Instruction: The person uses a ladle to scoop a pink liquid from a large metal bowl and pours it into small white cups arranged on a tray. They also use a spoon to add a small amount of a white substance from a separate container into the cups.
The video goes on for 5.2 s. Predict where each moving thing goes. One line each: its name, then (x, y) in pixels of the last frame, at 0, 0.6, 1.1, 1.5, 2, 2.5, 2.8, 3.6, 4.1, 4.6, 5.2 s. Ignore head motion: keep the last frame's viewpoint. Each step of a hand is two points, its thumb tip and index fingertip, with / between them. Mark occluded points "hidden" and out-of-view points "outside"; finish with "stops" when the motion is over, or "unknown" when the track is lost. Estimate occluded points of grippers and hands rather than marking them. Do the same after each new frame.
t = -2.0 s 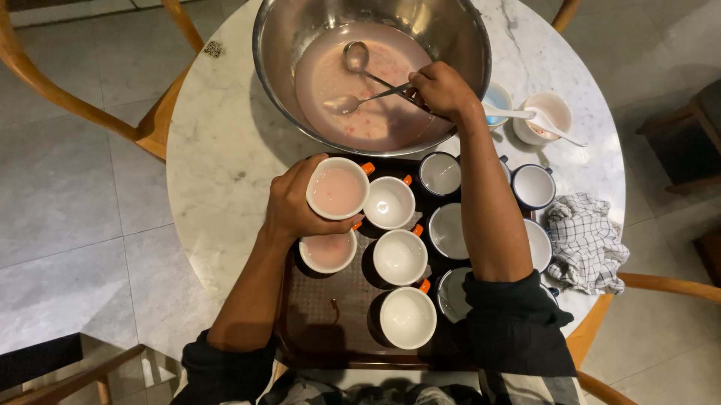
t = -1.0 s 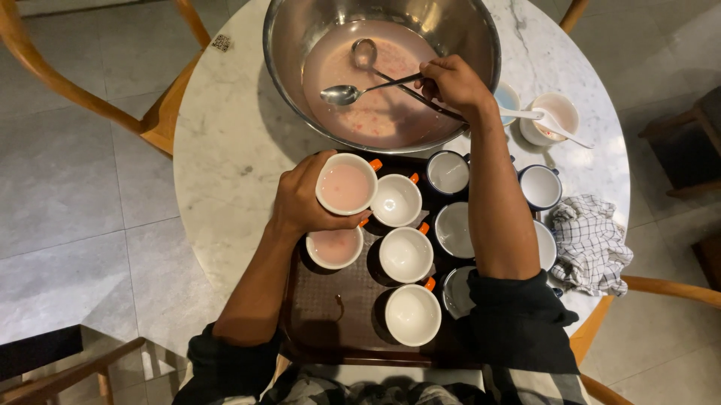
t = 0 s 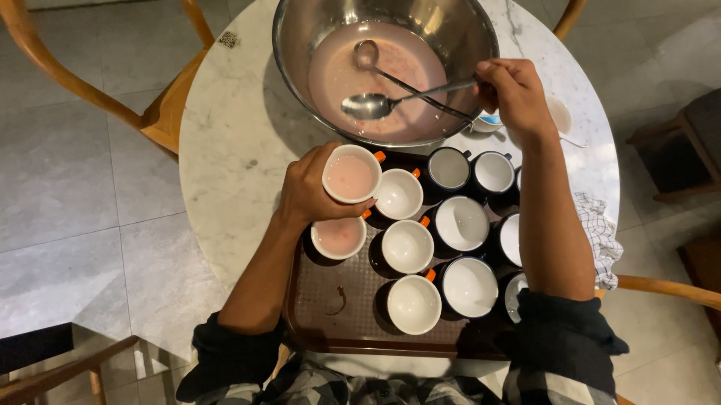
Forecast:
long metal spoon: (417, 96) (416, 151) (415, 159) (416, 167) (418, 88) (399, 93) (398, 99) (401, 88) (419, 150) (413, 168) (408, 190)
right hand: (481, 65)/(476, 95) (475, 119)/(476, 152) (479, 141)/(475, 166) (479, 162)/(470, 168) (468, 81)/(461, 108) (434, 76)/(425, 104) (433, 79)/(425, 107) (454, 69)/(447, 97) (487, 126)/(482, 160) (482, 163)/(468, 183) (468, 210)/(465, 200)

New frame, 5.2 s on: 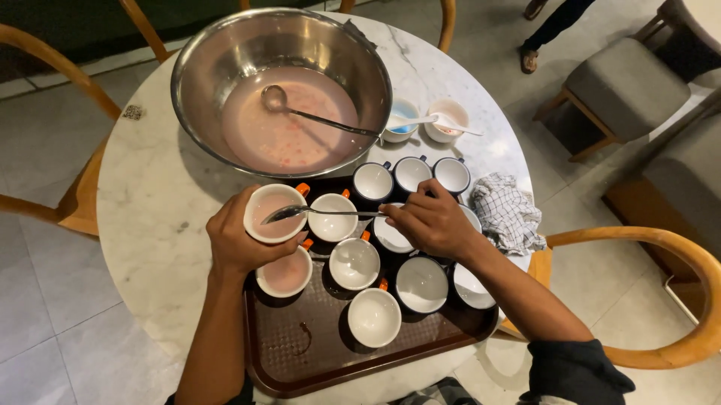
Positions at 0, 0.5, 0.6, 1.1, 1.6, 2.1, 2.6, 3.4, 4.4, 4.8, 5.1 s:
white cup with orange handle: (276, 214) (272, 213) (272, 213) (268, 213) (260, 213) (276, 218) (279, 215) (269, 212) (278, 211) stops
long metal spoon: (333, 213) (335, 216) (337, 215) (385, 198) (375, 218) (367, 214) (373, 212) stops
white ceramic soup spoon: (455, 127) (455, 127) (455, 127) (455, 127) (455, 127) (455, 127) (455, 127) (459, 114) (461, 110) (465, 123) (468, 123)
left hand: (305, 232)/(262, 190) (303, 231)/(261, 189) (305, 230)/(260, 189) (303, 232)/(256, 189) (296, 229)/(247, 189) (307, 238)/(260, 191) (310, 232)/(263, 188) (302, 231)/(251, 187) (307, 232)/(258, 187) stops
right hand: (388, 216)/(383, 208) (391, 224)/(381, 217) (392, 227)/(384, 220) (421, 223)/(416, 231) (417, 208)/(418, 230) (403, 193)/(404, 223) (509, 111)/(504, 141) (468, 111)/(482, 127) (473, 114)/(473, 114) (474, 120)/(471, 129) (477, 120)/(474, 129)

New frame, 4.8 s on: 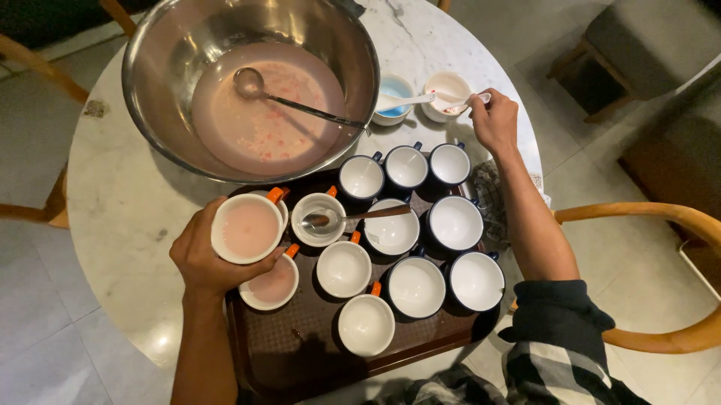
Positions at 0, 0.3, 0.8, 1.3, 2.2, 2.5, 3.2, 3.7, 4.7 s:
white cup with orange handle: (247, 228) (247, 229) (250, 229) (251, 228) (255, 229) (260, 234) (286, 264) (282, 264) (271, 253)
white ceramic soup spoon: (463, 102) (467, 102) (473, 95) (471, 96) (488, 94) (486, 108) (355, 227) (301, 258) (378, 211)
left hand: (283, 248)/(225, 202) (284, 247)/(225, 202) (286, 249)/(227, 202) (286, 249)/(229, 201) (289, 244)/(235, 202) (295, 249)/(241, 205) (320, 291)/(274, 234) (314, 291)/(266, 232) (308, 277)/(259, 218)
right hand: (474, 97)/(471, 107) (477, 97)/(473, 107) (494, 92)/(487, 102) (490, 93)/(481, 102) (513, 92)/(507, 104) (517, 103)/(514, 118) (401, 193)/(398, 213) (367, 227)/(359, 237) (438, 190)/(421, 200)

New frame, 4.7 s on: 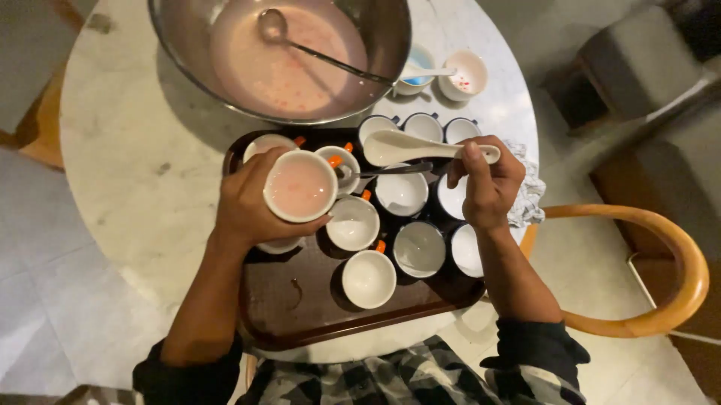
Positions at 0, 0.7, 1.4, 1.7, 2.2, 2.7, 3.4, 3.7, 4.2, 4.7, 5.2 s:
white cup with orange handle: (301, 187) (295, 176) (287, 179) (288, 179) stops
white ceramic soup spoon: (426, 149) (514, 77) (476, 75) (480, 83) (491, 77) (491, 76) (494, 76) (496, 77) (497, 77) (499, 75) (510, 73)
left hand: (335, 216)/(294, 150) (325, 203)/(281, 144) (316, 204)/(273, 147) (319, 205)/(274, 147) (317, 205)/(273, 147) (318, 207)/(275, 149) (317, 209)/(273, 150) (318, 209)/(274, 150) stops
right hand: (472, 145)/(451, 156) (543, 71)/(532, 93) (494, 68)/(491, 82) (496, 78)/(486, 90) (516, 74)/(503, 89) (517, 69)/(505, 83) (521, 76)/(506, 89) (521, 77)/(508, 90) (522, 76)/(509, 90) (524, 74)/(511, 87) (540, 74)/(533, 84)

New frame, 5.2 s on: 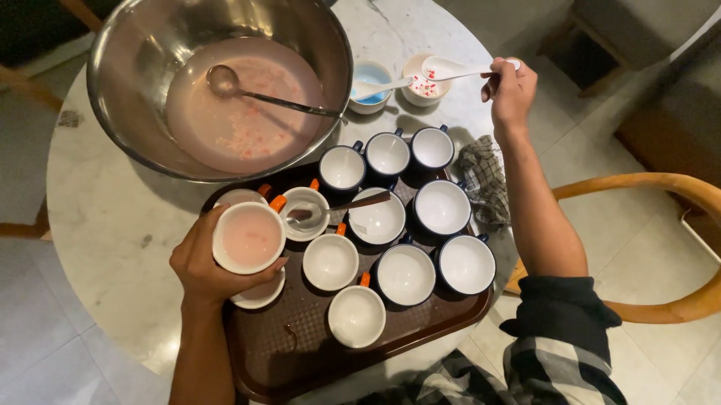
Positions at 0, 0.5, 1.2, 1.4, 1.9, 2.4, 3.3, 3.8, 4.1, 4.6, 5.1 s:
white cup with orange handle: (249, 237) (262, 247) (273, 267) (270, 267) (264, 264) (263, 263) (256, 251) (257, 246) (258, 243) (256, 245) (238, 301)
white ceramic soup spoon: (466, 70) (410, 133) (330, 212) (315, 228) (305, 234) (298, 246) (479, 63) (445, 80) (443, 83) (436, 91) (438, 94)
left hand: (286, 257)/(225, 211) (298, 270)/(243, 217) (312, 289)/(258, 230) (307, 288)/(255, 231) (303, 285)/(251, 231) (303, 283)/(251, 228) (295, 268)/(236, 219) (294, 266)/(233, 215) (296, 264)/(237, 214) (296, 266)/(236, 216) (282, 315)/(211, 269)
right hand: (498, 64)/(492, 76) (448, 111)/(446, 129) (366, 177)/(365, 200) (355, 192)/(351, 217) (345, 214)/(340, 227) (339, 231)/(328, 229) (525, 53)/(522, 85) (473, 64)/(462, 77) (461, 69)/(452, 85) (456, 80)/(455, 116) (465, 129)/(470, 138)

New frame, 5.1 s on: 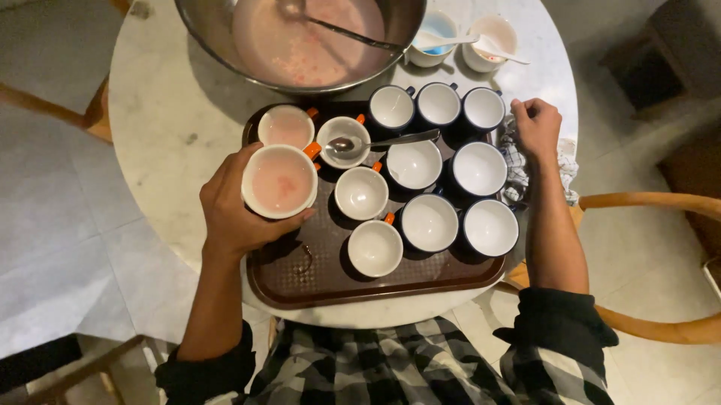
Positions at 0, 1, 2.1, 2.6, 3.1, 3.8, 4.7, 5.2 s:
white cup with orange handle: (279, 181) (304, 257) (303, 247) stops
white cup with orange handle: (344, 143) (344, 143) (344, 143) (344, 143) (345, 138) (345, 133) (315, 114) (244, 70)
long metal spoon: (384, 142) (384, 142) (384, 142) (382, 139) (387, 140) (477, 123) (488, 87) (360, 14)
left hand: (314, 209)/(260, 147) (336, 282)/(288, 236) (243, 244)/(221, 226) (323, 187)/(292, 154) (365, 163)/(331, 110) (379, 155)/(331, 125) (343, 145)/(306, 67) (268, 95)/(205, 23)
right hand: (515, 100)/(517, 112) (516, 104)/(515, 117) (549, 87)/(537, 108) (406, 146)/(423, 152) (407, 149)/(415, 151) (532, 131)/(499, 142) (548, 90)/(533, 111) outside/(377, 21)

